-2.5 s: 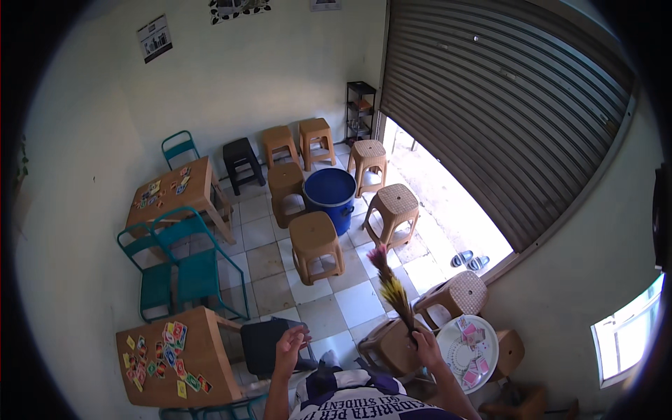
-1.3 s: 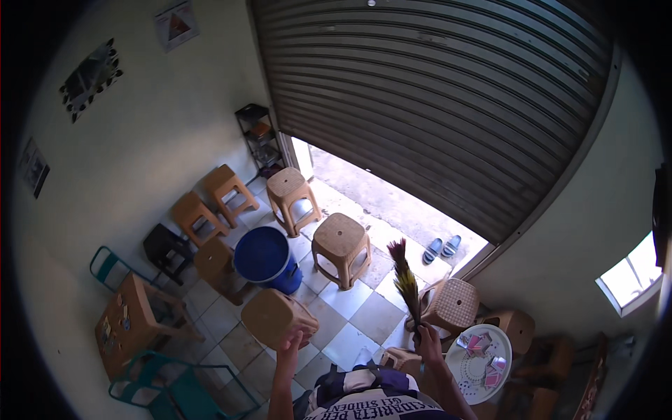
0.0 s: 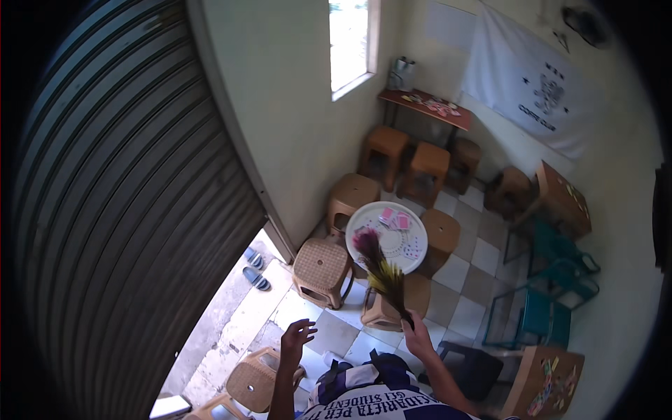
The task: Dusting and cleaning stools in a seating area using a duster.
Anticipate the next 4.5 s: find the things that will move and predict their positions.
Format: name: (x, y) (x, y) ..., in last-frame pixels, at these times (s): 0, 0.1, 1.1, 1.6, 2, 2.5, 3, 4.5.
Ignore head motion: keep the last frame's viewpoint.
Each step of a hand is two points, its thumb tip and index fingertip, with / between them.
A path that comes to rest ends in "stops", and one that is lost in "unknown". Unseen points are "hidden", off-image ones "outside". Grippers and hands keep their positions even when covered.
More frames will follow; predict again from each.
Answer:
pink and yellow feather duster: (388, 279) (402, 283) (408, 305) (411, 302) (433, 294) (419, 328) (415, 328) (428, 340)
brown plastic stool: (399, 298) (399, 298) (399, 298) (399, 298) (403, 301) (406, 314) stops
left hand: (306, 328)/(308, 322) (314, 326)/(316, 319) (352, 359)/(354, 359) (375, 307)/(371, 300) (385, 306)/(379, 291) (378, 328)/(370, 317) (365, 345)/(362, 343) (357, 345)/(355, 343)
right hand: (404, 319)/(404, 312) (411, 325)/(411, 319) (396, 326)/(393, 330) (409, 323)/(407, 328) (426, 313)/(426, 316) (403, 346)/(399, 350) (396, 344)/(390, 348) (404, 350)/(398, 354)

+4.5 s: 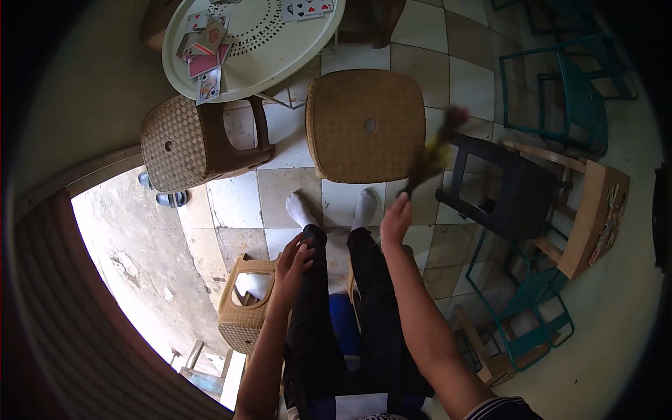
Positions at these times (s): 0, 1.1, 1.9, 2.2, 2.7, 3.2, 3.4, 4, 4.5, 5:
pink and yellow feather duster: (433, 160) (348, 113) (417, 114) (304, 150) (316, 130) (370, 69) (348, 187) (346, 166) (335, 166) (338, 167)
right hand: (397, 195)/(389, 203) (376, 166)/(374, 186) (403, 158)/(394, 173) (358, 171)/(361, 192) (371, 160)/(377, 166) (406, 112)/(413, 113) (392, 160)/(396, 154) (400, 150)/(406, 148) (396, 153)/(400, 148) (393, 153)/(398, 148)

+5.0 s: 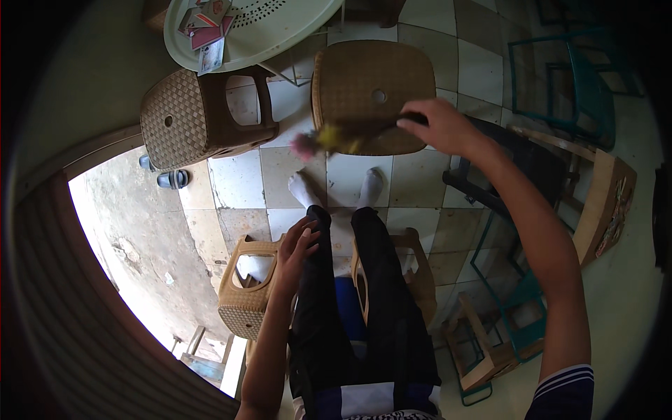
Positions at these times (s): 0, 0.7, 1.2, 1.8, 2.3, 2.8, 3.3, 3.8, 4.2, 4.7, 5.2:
pink and yellow feather duster: (344, 136) (361, 135) (380, 133) (370, 150) (385, 140) (428, 118) (427, 140) (430, 146) (423, 83) (425, 58) (429, 128)
left hand: (303, 232)/(305, 219) (330, 231)/(329, 219) (324, 226)/(324, 214) (319, 226)/(318, 213) (325, 225)/(324, 212) stops
right hand: (403, 122)/(408, 118) (364, 180)/(364, 185) (375, 176)/(376, 182) (380, 193)/(380, 196) (382, 188)/(382, 194) (411, 154)/(402, 157) (403, 153)/(392, 160) (406, 158)/(394, 164) (405, 116)/(389, 119) (410, 89)/(397, 93) (412, 147)/(405, 154)

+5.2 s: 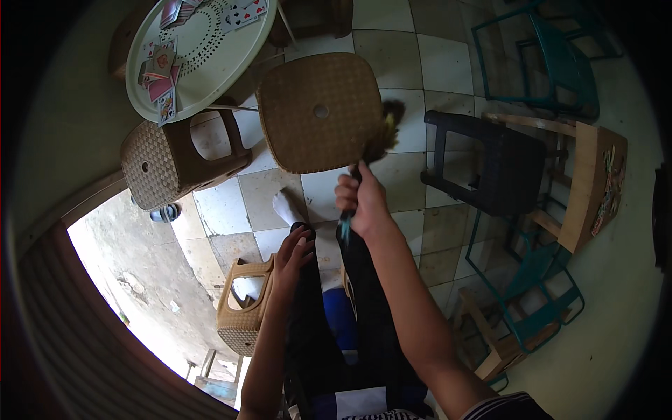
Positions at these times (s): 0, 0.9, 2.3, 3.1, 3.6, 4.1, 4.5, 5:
pink and yellow feather duster: (379, 138) (337, 147) (188, 176) (168, 183) (159, 201) (154, 209) (209, 156) (155, 146)
left hand: (303, 239)/(305, 226) (261, 253)/(267, 240) (157, 264)/(167, 253) (147, 245)/(158, 238) (145, 249)/(155, 244) (143, 250)/(155, 243) unknown
right hand: (364, 159)/(356, 168) (334, 197)/(327, 212) (197, 215)/(206, 218) (180, 215)/(191, 219) (177, 227)/(189, 230) (174, 230)/(184, 233) (200, 196)/(207, 205) (160, 182)/(159, 195)

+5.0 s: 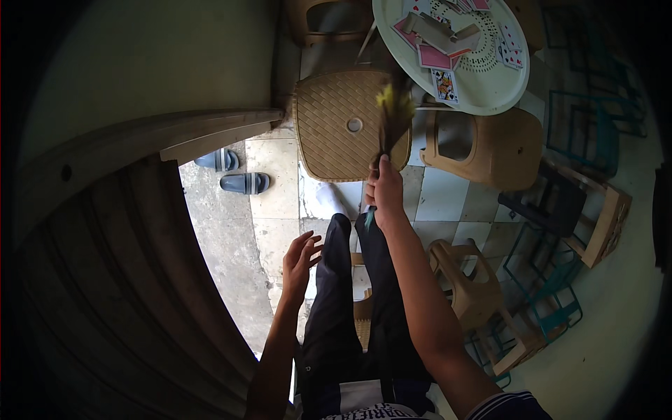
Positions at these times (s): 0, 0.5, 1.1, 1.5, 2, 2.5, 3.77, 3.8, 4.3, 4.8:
pink and yellow feather duster: (392, 111) (391, 107) (417, 119) (297, 129) (284, 129) (313, 164) (333, 159) (326, 147) (318, 144) (327, 179)
right hand: (384, 154)/(372, 169) (383, 149)/(375, 164) (401, 142)/(391, 154) (327, 174)/(330, 196) (321, 172)/(324, 190) (365, 184)/(367, 179) (376, 138)/(377, 132) (374, 125)/(376, 119) (367, 128)/(367, 120) (371, 164)/(371, 155)

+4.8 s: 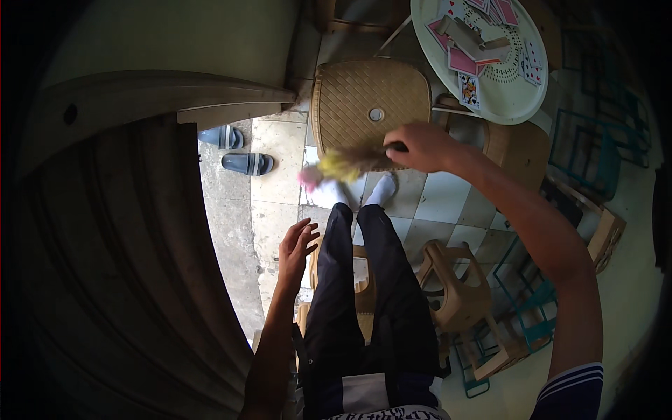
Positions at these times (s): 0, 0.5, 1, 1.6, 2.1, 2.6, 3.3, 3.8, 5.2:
pink and yellow feather duster: (344, 165) (313, 168) (422, 147) (368, 159) (388, 164) (393, 160) (312, 187) (424, 139) (424, 96)
left hand: (306, 228)/(309, 219) (304, 221)/(307, 213) (311, 212)/(313, 204) (323, 235)/(324, 225) (324, 239)/(324, 229) (318, 240)/(319, 229) (322, 242)/(323, 232) (321, 237)/(323, 226) (337, 224)/(336, 215)
right hand: (392, 155)/(391, 147) (369, 172)/(368, 164) (396, 185)/(390, 184) (373, 198)/(371, 201) (373, 201)/(368, 203) (388, 198)/(386, 199) (359, 207)/(359, 207) (396, 166)/(398, 157) (402, 132)/(398, 130)

